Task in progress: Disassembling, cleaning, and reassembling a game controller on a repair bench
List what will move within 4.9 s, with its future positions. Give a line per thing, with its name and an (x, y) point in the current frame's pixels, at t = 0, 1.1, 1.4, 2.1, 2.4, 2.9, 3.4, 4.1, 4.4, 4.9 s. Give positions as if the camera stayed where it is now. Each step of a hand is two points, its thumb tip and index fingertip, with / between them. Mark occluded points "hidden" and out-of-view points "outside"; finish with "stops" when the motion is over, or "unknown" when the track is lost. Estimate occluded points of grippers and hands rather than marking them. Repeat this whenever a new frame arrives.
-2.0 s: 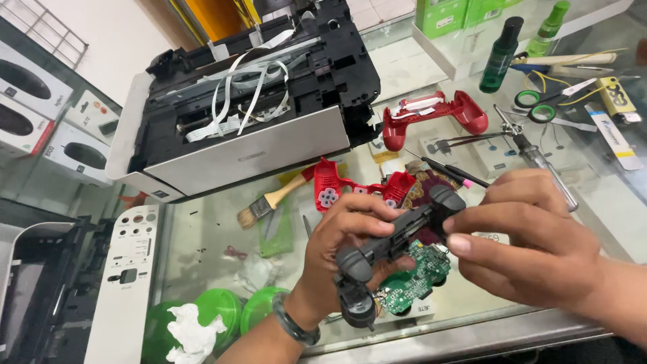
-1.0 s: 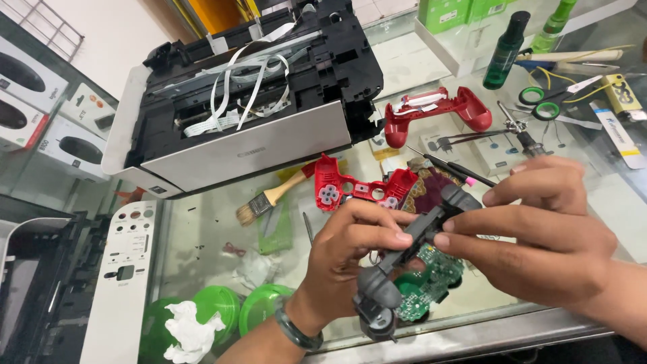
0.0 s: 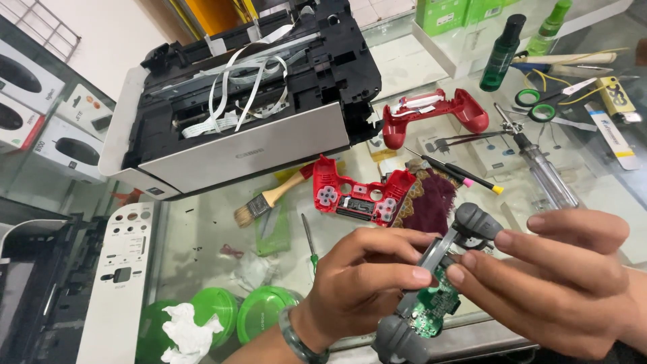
black controller inner frame with wired green circuit board: (433, 275) (411, 254) (407, 248) (408, 247) (409, 232) (404, 230) (400, 221) (399, 210) (399, 208) (399, 213)
small black controller part: hidden hidden hidden (431, 161) (463, 142) hidden hidden hidden hidden hidden
left hand: (408, 280)/(422, 279) (417, 291)/(390, 226) (415, 279)/(369, 217) (397, 253)/(401, 215) (375, 235)/(391, 191) (421, 250)/(398, 193) (406, 229)/(375, 180) (377, 204)/(367, 178) (370, 199)/(364, 176) (385, 209)/(381, 192)
right hand: (489, 257)/(455, 276) (455, 207)/(448, 198) (450, 201)/(433, 200) (451, 163)/(436, 160) (464, 153)/(488, 129) (436, 212)/(429, 207) (429, 198)/(428, 191) (436, 183)/(428, 181) (438, 185)/(430, 186) (420, 206)/(415, 201)

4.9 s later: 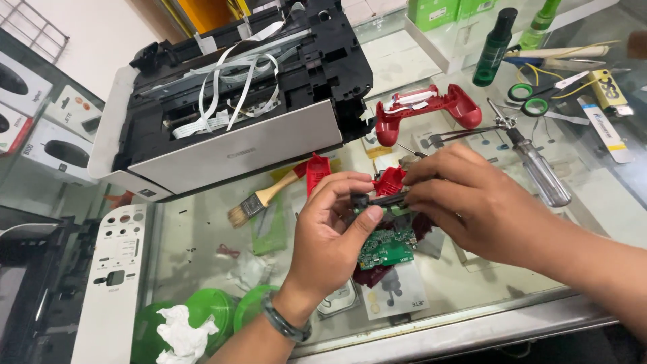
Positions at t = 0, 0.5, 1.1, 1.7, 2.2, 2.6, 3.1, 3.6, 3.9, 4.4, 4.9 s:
black controller inner frame with wired green circuit board: (392, 212) (392, 212) (393, 214) (391, 216) (392, 217) (393, 215) (392, 203) (394, 197) (395, 204) (369, 197) (282, 142)
small black controller part: hidden hidden hidden hidden hidden hidden hidden (417, 155) (420, 155) (433, 149) hidden
left hand: (378, 208)/(373, 191) (379, 207)/(370, 191) (378, 206)/(374, 186) (373, 202)/(369, 189) (376, 205)/(373, 187) (387, 216)/(378, 188) (369, 203)/(368, 187) (365, 199)/(362, 177) (382, 216)/(363, 177) (356, 203)/(345, 170) (254, 161)/(244, 140)
right hand: (412, 205)/(408, 199) (412, 206)/(412, 198) (418, 203)/(413, 194) (414, 207)/(403, 197) (419, 195)/(403, 196) (411, 195)/(406, 191) (419, 190)/(414, 183) (425, 157)/(418, 154) (425, 154)/(419, 150) (439, 142)/(429, 143) (483, 104)/(472, 101)

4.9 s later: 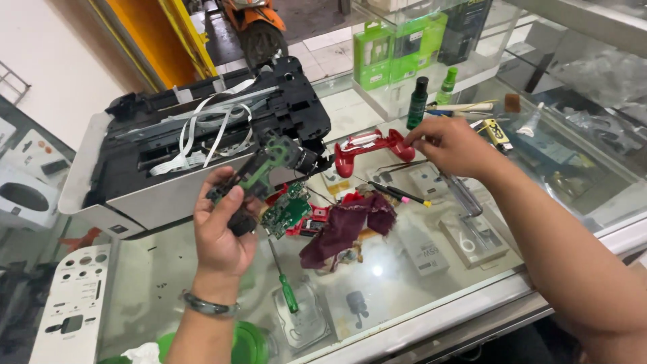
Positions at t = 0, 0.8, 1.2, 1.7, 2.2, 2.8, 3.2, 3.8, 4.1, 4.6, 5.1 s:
black controller inner frame with wired green circuit board: (263, 172) (275, 187) (282, 191) (262, 180) (264, 182) (267, 176) (369, 244) (386, 265) (384, 263) stops
maroon patterned cloth: (347, 231) (333, 239) (341, 237) (345, 242) (381, 209) (431, 155) (413, 181) (428, 174) stops
left hand: (239, 188)/(230, 171) (252, 199)/(241, 180) (256, 202)/(245, 182) (235, 195)/(223, 180) (239, 198)/(226, 182) (241, 197)/(228, 181) (351, 243)/(347, 224) (364, 261)/(365, 241) (371, 271)/(372, 233) (357, 249)/(355, 230) (353, 239)/(349, 225)
right hand: (414, 144)/(406, 141) (363, 237)/(361, 245) (360, 231)/(357, 236) (375, 224)/(372, 231) (412, 172)/(401, 173) (442, 112)/(435, 110) (418, 150)/(410, 149) (380, 187)/(375, 185) (377, 196)/(373, 192) (373, 228)/(369, 218) (364, 243)/(361, 239)

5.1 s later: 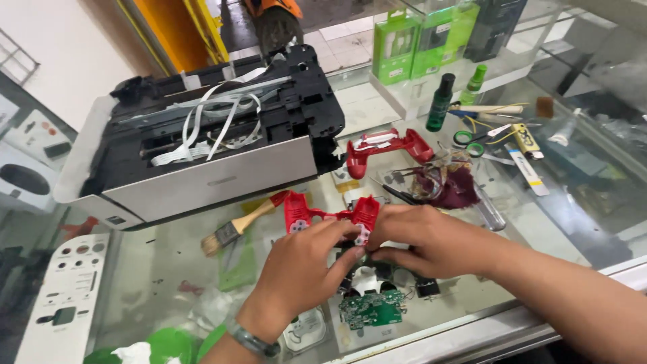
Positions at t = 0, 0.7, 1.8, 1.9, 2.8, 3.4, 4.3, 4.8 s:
black controller inner frame with wired green circuit board: (389, 275) (388, 271) (385, 273) (386, 273) (376, 272) stops
red controller front shell with button pads: (331, 217) (331, 217) (331, 217) (331, 217) (331, 217) (331, 217) (333, 223) (332, 199)
left hand: (361, 250)/(357, 232) (365, 257)/(361, 243) (360, 249)/(359, 245) (360, 250)/(359, 245) (177, 240)/(179, 242) (160, 258)/(164, 256) (310, 239)/(285, 209) (306, 202)/(274, 156)
right hand: (374, 257)/(370, 252) (378, 254)/(371, 250) (374, 252)/(371, 247) (375, 253)/(374, 248) (380, 239)/(374, 233) (375, 243)/(366, 234) (382, 212)/(380, 187) (383, 197)/(374, 174)

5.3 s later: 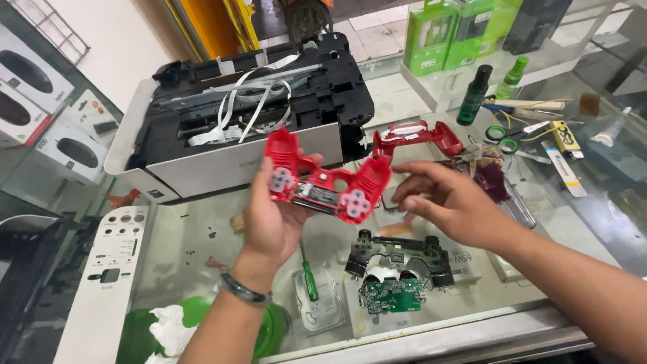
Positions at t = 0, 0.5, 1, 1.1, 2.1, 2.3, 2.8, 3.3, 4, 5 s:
red controller front shell with button pads: (325, 186) (229, 155) (225, 149) (281, 162) (250, 177) (261, 178) (331, 206) (334, 188) (352, 196) (345, 189)
wooden paintbrush with red handle tip: (239, 222) (239, 222) (239, 222) hidden hidden hidden (367, 176) (380, 165) (407, 177) (439, 145)
left hand: (266, 160)/(300, 150) (163, 162)/(188, 130) (163, 168)/(199, 140) (221, 170)/(255, 147) (165, 167)/(215, 140) (179, 160)/(230, 139) (253, 171)/(310, 155) (331, 197)/(322, 162) (353, 209)/(333, 171) (344, 198)/(331, 170)
right hand: (408, 203)/(396, 167) (514, 93)/(512, 95) (470, 169)/(459, 163) (469, 162)/(460, 159) (307, 203)/(299, 200) (371, 187)/(353, 164) (376, 214)/(371, 219) (376, 208)/(374, 199) (397, 207)/(376, 197) (409, 197)/(398, 170)

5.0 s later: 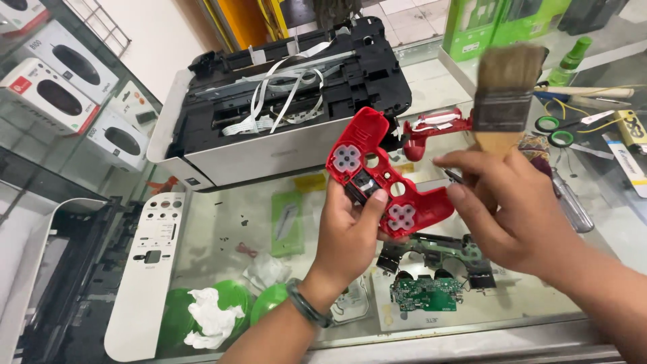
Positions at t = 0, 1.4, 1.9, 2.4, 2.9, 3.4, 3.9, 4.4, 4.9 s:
red controller front shell with button pads: (382, 182) (360, 173) (350, 187) (385, 213) (404, 241) (403, 228) (391, 195) (388, 192) (374, 180)
wooden paintbrush with red handle tip: (498, 136) (518, 244) (504, 209) (494, 214) (504, 215) (501, 213) (475, 210) stops
left hand: (382, 191)/(368, 161) (376, 190)/(351, 155) (372, 200)/(336, 162) (407, 227)/(399, 197) (411, 251)/(369, 225) (421, 242)/(379, 213) (404, 220)/(379, 169) (405, 215)/(377, 171) (386, 214)/(364, 160)
right hand: (453, 192)/(441, 163) (490, 220)/(453, 210) (456, 202)/(453, 208) (435, 235)/(429, 208) (447, 247)/(439, 215) (442, 240)/(438, 217) (433, 216)/(437, 198) (426, 215)/(430, 210) (429, 203)/(457, 228)

